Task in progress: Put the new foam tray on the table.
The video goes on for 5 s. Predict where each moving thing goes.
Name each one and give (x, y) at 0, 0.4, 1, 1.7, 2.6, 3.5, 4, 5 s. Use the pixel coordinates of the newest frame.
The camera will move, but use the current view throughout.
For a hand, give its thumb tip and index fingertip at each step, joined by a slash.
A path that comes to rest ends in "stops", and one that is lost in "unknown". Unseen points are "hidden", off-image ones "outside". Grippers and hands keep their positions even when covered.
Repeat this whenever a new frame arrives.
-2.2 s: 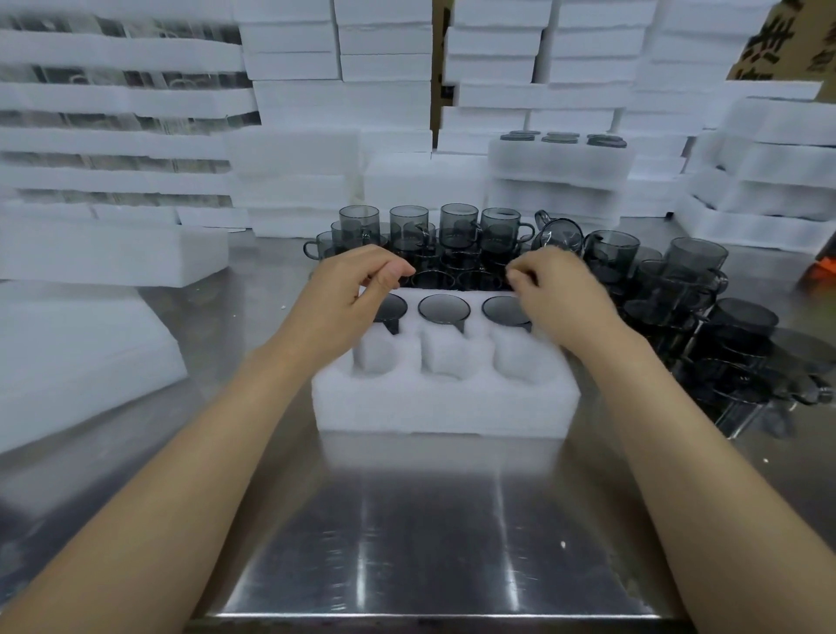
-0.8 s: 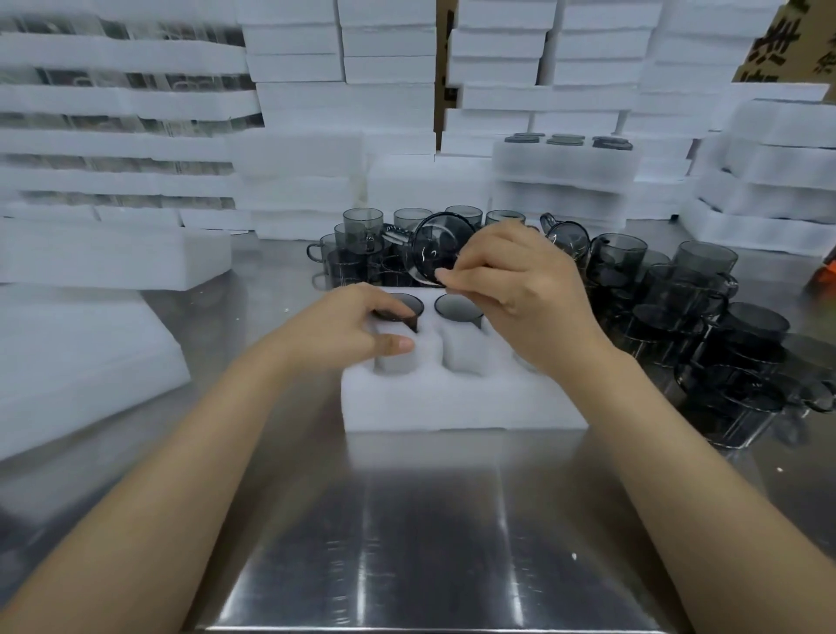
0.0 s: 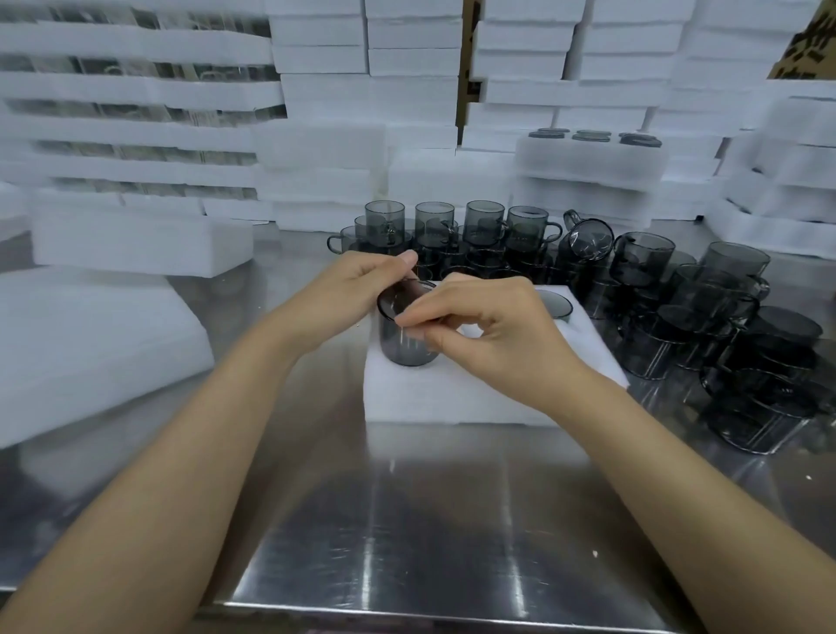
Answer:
smoky glass mug: (408, 324) (411, 333) (414, 340) (411, 344) stops
smoky glass mug: hidden hidden hidden hidden hidden hidden (448, 261) (492, 298)
left hand: (419, 251)/(435, 300) (429, 278)/(435, 314) (427, 295)/(413, 316) (413, 309)/(396, 320) (423, 319)/(416, 278) (430, 315)/(419, 269) (453, 315)/(440, 221) (441, 261)/(449, 248)
right hand: (414, 328)/(401, 320) (410, 333)/(395, 319) (414, 340)/(406, 338) (407, 346)/(400, 345) (415, 333)/(406, 344) (682, 290)/(656, 257) (495, 289)/(471, 310) (484, 304)/(469, 252)

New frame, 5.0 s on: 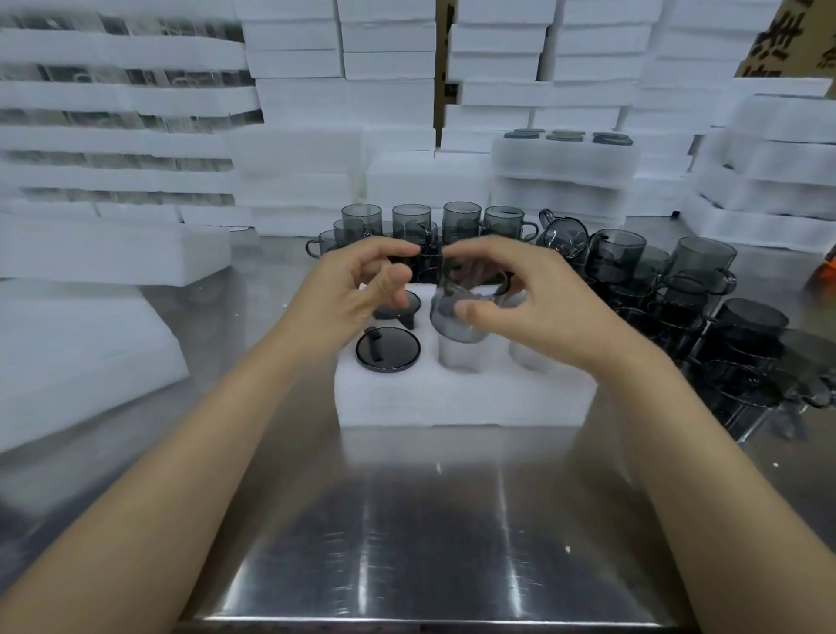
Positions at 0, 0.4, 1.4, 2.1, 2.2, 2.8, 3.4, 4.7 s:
smoky glass mug: (464, 298) (461, 336) (464, 351) stops
smoky glass mug: hidden hidden hidden (519, 254) (483, 238) (432, 271) (453, 284) (519, 319)
left hand: (410, 263)/(420, 250) (406, 254)/(423, 260) (407, 266)/(425, 295) (417, 276)/(428, 263) (430, 288)/(425, 232) (430, 313)/(434, 225) (426, 304)/(426, 249) (399, 251)/(408, 260)
right hand: (455, 304)/(439, 253) (447, 352)/(422, 304) (601, 310)/(604, 301) (564, 263)/(525, 261) (522, 279)/(493, 289) (445, 300)/(426, 225) (444, 314)/(436, 234) (500, 305)/(475, 266)

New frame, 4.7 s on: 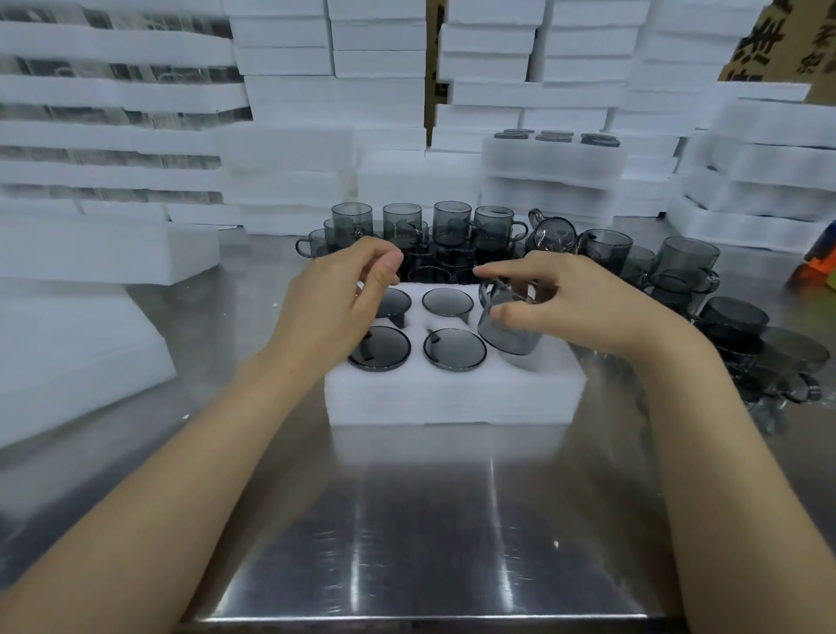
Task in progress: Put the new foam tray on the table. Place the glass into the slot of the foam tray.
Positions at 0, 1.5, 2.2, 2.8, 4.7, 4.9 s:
white foam tray: (453, 359) (453, 359) (450, 286) (542, 67) (532, 109) (532, 109)
white foam tray: (107, 248) (107, 248) (107, 248) (107, 248) (107, 150) (288, 174)
smoky glass mug: (380, 348) (380, 348) (409, 262) (502, 56) hidden hidden
smoky glass mug: (455, 349) (455, 349) (492, 254) (559, 47) hidden hidden
left hand: (390, 250)/(399, 259) (359, 237)/(384, 267) (323, 271)/(330, 299) (394, 281)/(356, 294) unknown
right hand: (490, 304)/(465, 265) (431, 302)/(433, 291) (507, 328)/(496, 295) (585, 81)/(577, 56) (165, 227)/(179, 134) (383, 156)/(417, 99)

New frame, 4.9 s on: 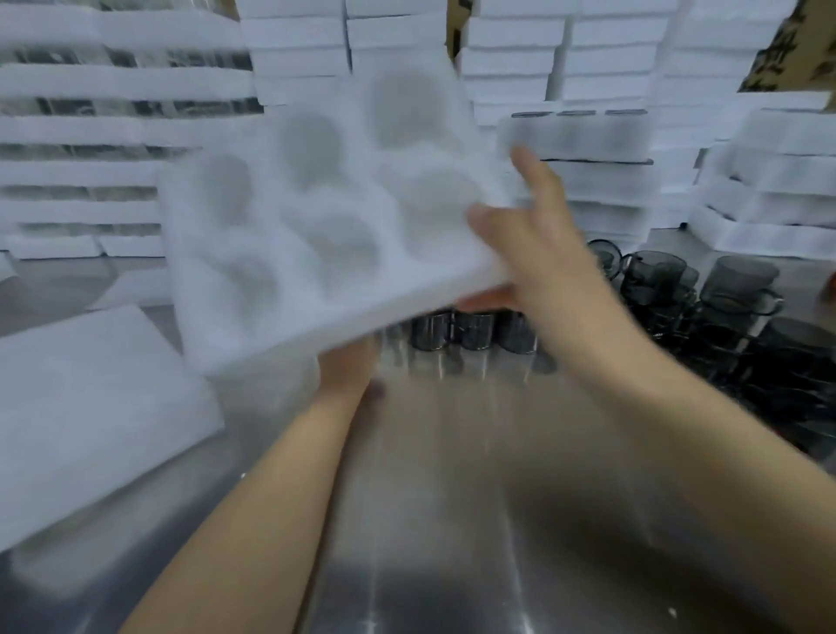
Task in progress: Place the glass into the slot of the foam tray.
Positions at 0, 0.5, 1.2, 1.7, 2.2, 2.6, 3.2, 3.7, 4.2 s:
white foam tray: (577, 136) (577, 136) (580, 132) (591, 132) (588, 137) (601, 140) stops
white foam tray: (342, 216) (496, 453) (496, 453) (496, 453) (496, 453) (496, 453) (504, 439) (518, 401) (552, 393)
smoky glass mug: (601, 259) (601, 259) (601, 259) (601, 259) (601, 259) (588, 254) (525, 312) (580, 267) (526, 330)
left hand: (364, 315)/(389, 324) (318, 293)/(352, 309) (333, 278)/(367, 309) (337, 277)/(369, 309) (336, 278)/(369, 310) (332, 283)/(367, 313) (430, 356)/(397, 371) (421, 342)/(394, 352) (484, 340)/(495, 275)
right hand: (469, 205)/(491, 141) (625, 282)/(637, 327) (623, 139)/(606, 108) (650, 126)/(633, 104) (584, 155)/(561, 143) (606, 257)/(597, 242) (558, 278)/(552, 283) (606, 257)/(592, 234) (551, 306)/(514, 278)

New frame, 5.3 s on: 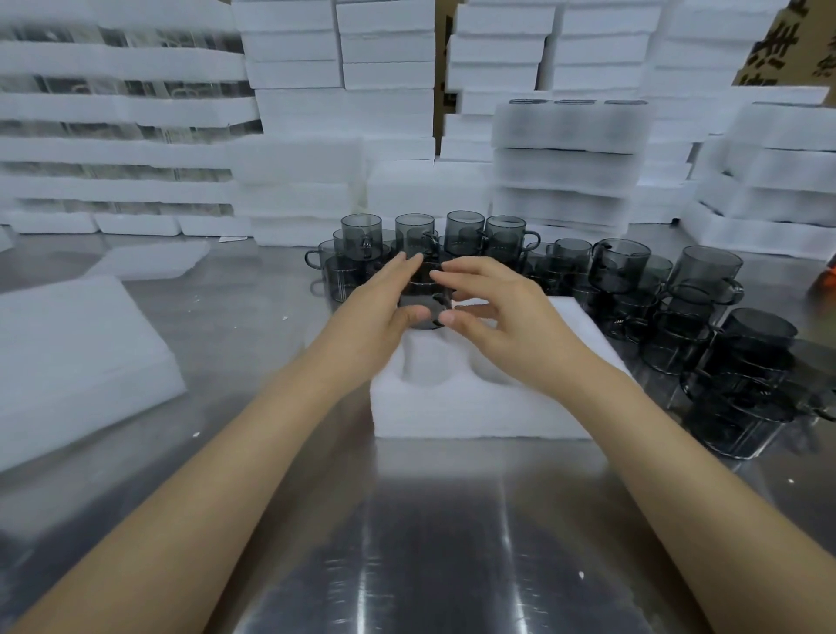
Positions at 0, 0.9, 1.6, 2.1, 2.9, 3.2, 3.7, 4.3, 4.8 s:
smoky glass mug: (620, 264) (620, 264) (602, 260) (619, 219) (455, 266) (446, 278) (472, 260) (490, 297) (473, 316)
left hand: (423, 306)/(423, 250) (428, 297)/(430, 301) (433, 316)/(426, 290) (428, 308)/(427, 287) (433, 304)/(423, 297) (447, 334)/(420, 337) (418, 300)/(451, 299) (415, 300)/(426, 277) (414, 296)/(416, 296)
right hand: (444, 307)/(430, 271) (443, 313)/(432, 293) (593, 267)/(579, 248) (595, 246)/(605, 213) (478, 286)/(469, 280) (484, 278)/(466, 273) (470, 288)/(482, 250) (472, 301)/(482, 257) (450, 325)/(458, 287)

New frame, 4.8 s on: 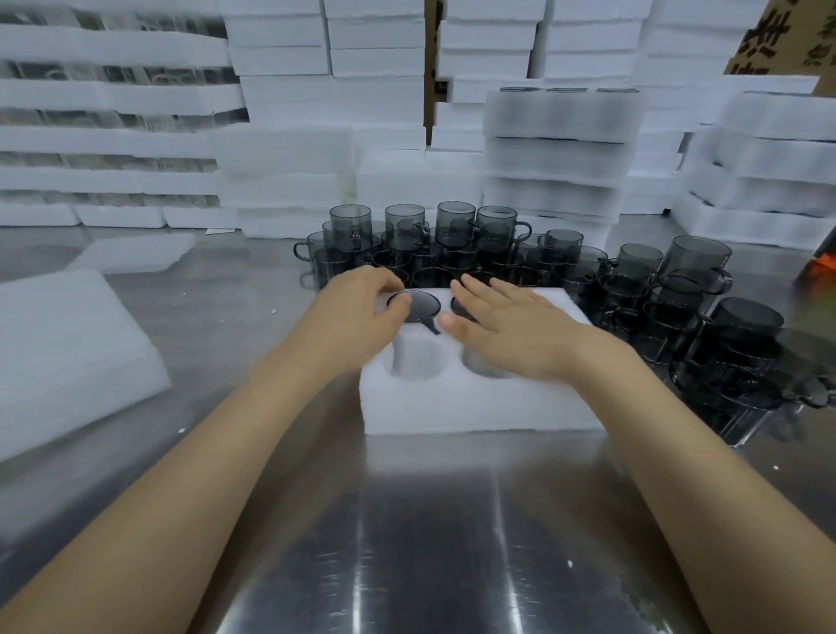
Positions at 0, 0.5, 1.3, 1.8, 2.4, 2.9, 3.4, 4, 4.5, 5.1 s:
white foam tray: (489, 362) (490, 399) (447, 364) (460, 362) stops
smoky glass mug: (462, 307) (444, 306) stops
smoky glass mug: hidden (390, 291) (395, 238) (448, 268) (503, 293) (497, 298) (499, 302) (499, 302) (499, 302) hidden
smoky glass mug: hidden (435, 288) hidden hidden hidden hidden hidden (432, 265) (446, 239) (427, 258)
left hand: (402, 287)/(405, 287) (386, 316)/(390, 275) (384, 260)/(388, 251) (416, 279)/(430, 259) (386, 276)/(419, 218) (387, 281)/(415, 221) (414, 268)/(417, 266) (409, 264)/(415, 264) (417, 261)/(440, 227) (413, 255)/(419, 207)
right hand: (440, 317)/(448, 278) (447, 376)/(421, 314) (435, 313)/(442, 280) (438, 301)/(446, 201) (497, 304)/(494, 250) (479, 289)/(485, 249) (475, 311)/(484, 276) (475, 307)/(484, 274) (489, 325)/(484, 275) (456, 297)/(445, 223)

